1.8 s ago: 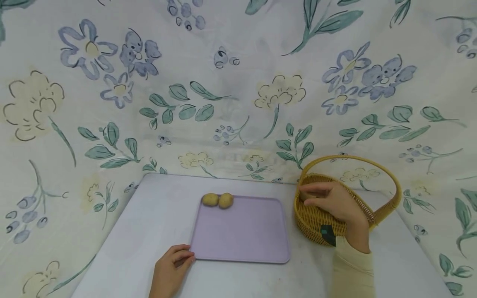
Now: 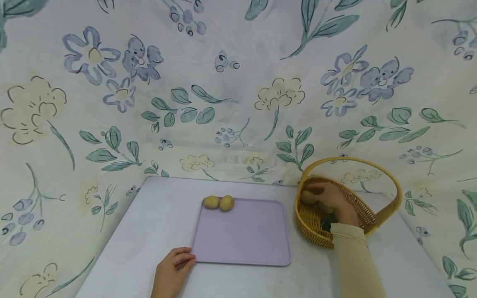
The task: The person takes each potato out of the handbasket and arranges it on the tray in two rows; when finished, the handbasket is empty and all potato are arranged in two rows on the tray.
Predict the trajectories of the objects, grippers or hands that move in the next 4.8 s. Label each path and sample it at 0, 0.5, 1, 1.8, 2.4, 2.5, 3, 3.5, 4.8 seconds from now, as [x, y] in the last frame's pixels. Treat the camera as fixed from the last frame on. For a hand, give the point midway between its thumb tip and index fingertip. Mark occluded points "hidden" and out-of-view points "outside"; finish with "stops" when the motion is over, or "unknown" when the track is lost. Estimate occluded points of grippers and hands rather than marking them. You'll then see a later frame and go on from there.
yellow-brown potato: [309, 198] [309, 198] [308, 201] [312, 201] [316, 197] [317, 197] [318, 208] [312, 212] [263, 207]
right hand: [303, 193] [302, 196] [301, 199] [304, 197] [310, 195] [312, 195] [315, 207] [309, 210] [258, 206]

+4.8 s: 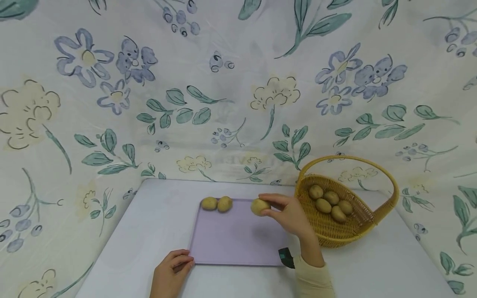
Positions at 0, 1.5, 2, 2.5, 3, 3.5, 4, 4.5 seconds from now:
yellow-brown potato: [260, 207] [240, 204] stops
right hand: [255, 206] [234, 201] [234, 199] [234, 197] [236, 193] [243, 190] [266, 193] [300, 196]

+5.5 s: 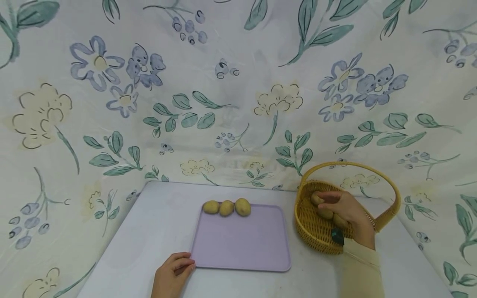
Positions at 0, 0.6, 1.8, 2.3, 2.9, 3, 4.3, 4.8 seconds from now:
yellow-brown potato: [325, 213] [322, 214] [320, 214] [317, 208] [316, 206] [318, 207] [300, 214] [279, 210]
right hand: [313, 200] [312, 207] [309, 213] [308, 205] [309, 203] [310, 204] [293, 213] [272, 209]

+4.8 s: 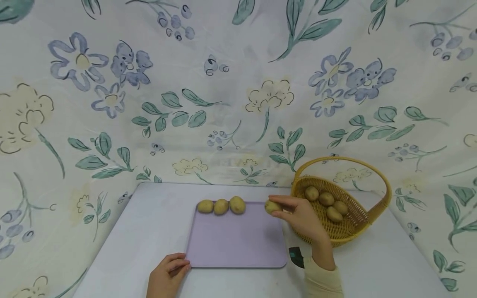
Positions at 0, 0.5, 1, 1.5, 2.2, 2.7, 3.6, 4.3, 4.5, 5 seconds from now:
yellow-brown potato: [273, 207] [260, 206] [254, 205] stops
right hand: [265, 206] [251, 205] [245, 205] [243, 206] [244, 207] [244, 206] [248, 199] [269, 200] [282, 199] [308, 195]

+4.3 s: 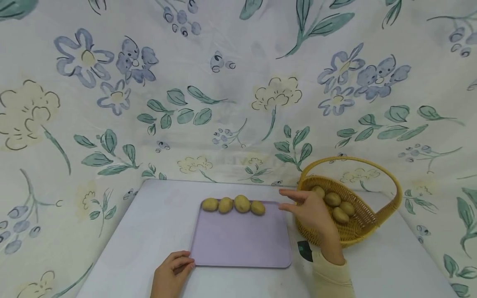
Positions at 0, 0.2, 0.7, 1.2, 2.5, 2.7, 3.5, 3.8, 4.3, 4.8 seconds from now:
yellow-brown potato: [341, 215] [341, 215] [341, 215] [341, 215] [318, 212] stops
right hand: [275, 200] [288, 200] [314, 195] [319, 201] [316, 210] [315, 209] [312, 208] stops

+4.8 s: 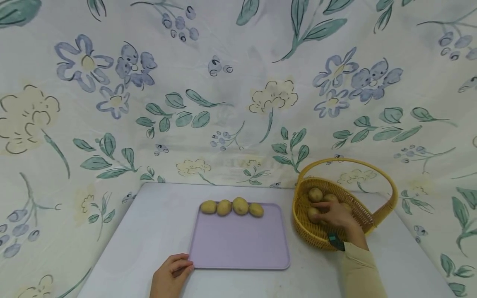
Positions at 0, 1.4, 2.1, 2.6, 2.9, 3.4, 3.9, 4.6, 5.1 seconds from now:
yellow-brown potato: [314, 214] [313, 205] [300, 205] [283, 208] [270, 210] [247, 213] [227, 218] [211, 220] [205, 221]
right hand: [308, 212] [307, 203] [294, 202] [277, 207] [263, 209] [241, 212] [221, 217] [204, 219] [198, 220]

